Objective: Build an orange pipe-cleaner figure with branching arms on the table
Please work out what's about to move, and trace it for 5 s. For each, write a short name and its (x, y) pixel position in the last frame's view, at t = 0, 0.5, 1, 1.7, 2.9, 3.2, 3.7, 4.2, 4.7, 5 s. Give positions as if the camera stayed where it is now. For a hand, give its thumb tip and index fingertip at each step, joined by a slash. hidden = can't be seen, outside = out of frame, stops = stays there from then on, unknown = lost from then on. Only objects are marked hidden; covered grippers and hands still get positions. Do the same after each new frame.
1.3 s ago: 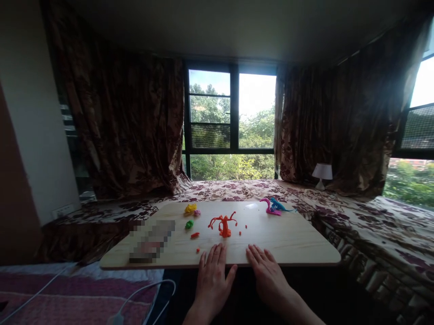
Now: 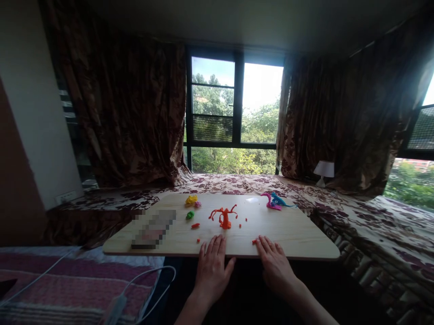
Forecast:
left hand: (232, 258)/(228, 239) (232, 258)/(228, 239) (232, 257)/(228, 237) (254, 237)/(253, 240) (253, 243)/(254, 244) (252, 244)/(254, 246) (257, 247)/(256, 245) (248, 252)/(249, 246) (247, 260)/(248, 244) (247, 261)/(248, 244)
right hand: (268, 269)/(257, 240) (269, 270)/(256, 240) (270, 267)/(256, 238) (272, 262)/(260, 236) (269, 267)/(256, 238) (267, 267)/(256, 238) (275, 265)/(262, 238) (263, 263)/(252, 242) (258, 264)/(250, 241) (259, 267)/(249, 243)

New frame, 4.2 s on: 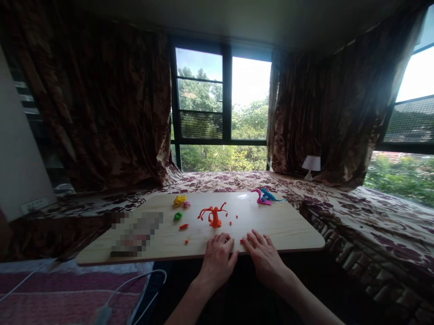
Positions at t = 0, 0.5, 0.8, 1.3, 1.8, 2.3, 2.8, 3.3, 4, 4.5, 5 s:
thin orange strip: (242, 241) (238, 241) (239, 243) (239, 243) (238, 241) (238, 238) (246, 238) (249, 239) (198, 233) (217, 242) (216, 241)
small orange clay bit: (231, 223) (231, 223) (231, 223) (231, 223) (231, 223) (231, 223) (231, 223) (231, 223) (228, 227) (224, 231) (225, 233)
left hand: (237, 250)/(238, 243) (236, 258)/(237, 242) (235, 259)/(237, 242) (234, 259)/(237, 241) (234, 260)/(237, 241) (234, 257)/(236, 239) (244, 241)/(244, 240) (242, 237)/(243, 242) (205, 242)/(205, 237) (214, 251)/(212, 249) (211, 250)/(211, 248)
right hand: (252, 260)/(241, 239) (247, 261)/(239, 239) (248, 264)/(239, 240) (251, 265)/(240, 241) (252, 268)/(240, 239) (252, 262)/(240, 236) (267, 260)/(251, 232) (268, 253)/(256, 229) (229, 225)/(228, 228) (228, 232)/(224, 230) (231, 234)/(225, 232)

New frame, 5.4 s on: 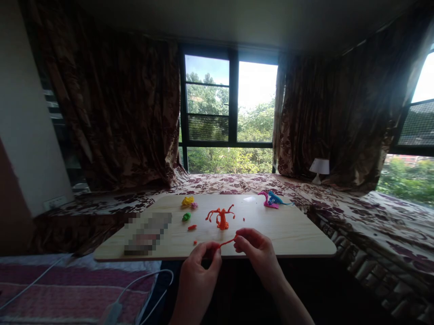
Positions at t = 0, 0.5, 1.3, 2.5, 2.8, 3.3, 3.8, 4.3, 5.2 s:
thin orange strip: (227, 242) (227, 243) (227, 243) (216, 201) (217, 202) (218, 204) (218, 201) (227, 214) (225, 214)
left hand: (220, 250)/(220, 247) (220, 252)/(221, 248) (219, 251)/(219, 247) (214, 199)/(214, 200) unknown
right hand: (239, 237)/(237, 234) (239, 238)/(237, 235) (245, 233)/(237, 230) (220, 200)/(217, 200) (220, 203)/(221, 204) (219, 207)/(220, 206) (222, 206)/(223, 205) (229, 215)/(227, 216) (227, 214)/(226, 221)

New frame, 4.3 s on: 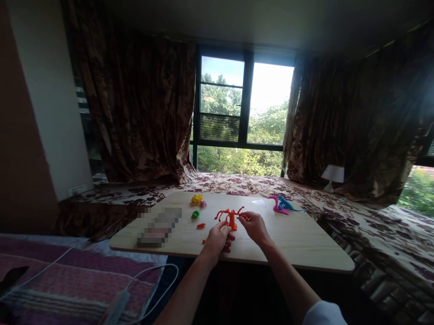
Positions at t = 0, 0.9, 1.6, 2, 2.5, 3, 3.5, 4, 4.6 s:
left hand: (231, 227)/(230, 221) (238, 231)/(237, 223) (222, 210)/(223, 207) (230, 207)/(234, 207) (232, 205)/(235, 206) (239, 235)/(242, 232) (226, 228)/(227, 228) (237, 232)/(233, 232) (243, 226)/(239, 222)
right hand: (241, 216)/(238, 217) (238, 215)/(237, 222) (248, 214)/(245, 215) (241, 217)/(239, 219) (239, 215)/(237, 219) (238, 217)/(236, 223) (247, 218)/(243, 216) (261, 223)/(258, 224) (248, 221)/(245, 220)

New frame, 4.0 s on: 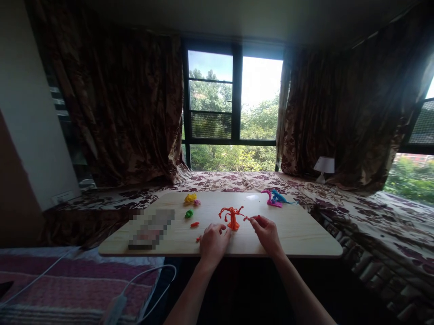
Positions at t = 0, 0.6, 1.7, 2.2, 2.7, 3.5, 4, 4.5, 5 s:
left hand: (229, 229)/(226, 229) (235, 222)/(232, 219) (233, 219)/(232, 218) (235, 220)/(232, 221) (235, 219)/(232, 221) (236, 220)/(233, 219) (231, 216)/(227, 213) (192, 236)/(192, 234) (187, 243)/(190, 241)
right hand: (252, 218)/(249, 220) (240, 217)/(237, 217) (240, 218)/(239, 223) (237, 217)/(236, 223) (237, 218)/(235, 222) (244, 223)/(241, 220) (247, 222)/(243, 220) (256, 216)/(252, 213) (250, 222)/(248, 221)

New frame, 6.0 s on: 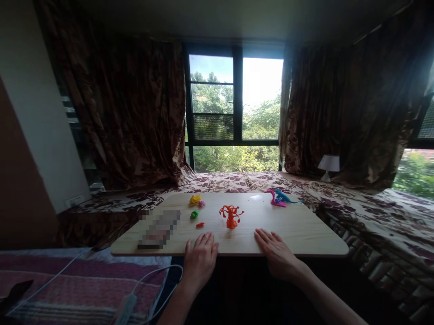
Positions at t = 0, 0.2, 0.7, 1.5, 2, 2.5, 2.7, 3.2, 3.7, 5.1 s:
left hand: (215, 246)/(216, 237) (209, 253)/(209, 240) (221, 255)/(217, 240) (229, 246)/(222, 234) (228, 248)/(222, 235) (213, 232)/(215, 234) (210, 220)/(209, 223) (210, 225)/(209, 227) (237, 242)/(242, 249) (201, 229)/(204, 229)
right hand: (276, 264)/(256, 235) (274, 262)/(258, 233) (273, 265)/(258, 236) (265, 263)/(252, 234) (265, 262)/(253, 234) (268, 242)/(260, 244) (263, 229)/(257, 227) (261, 224)/(257, 217) (241, 247)/(237, 250) (264, 262)/(252, 237)

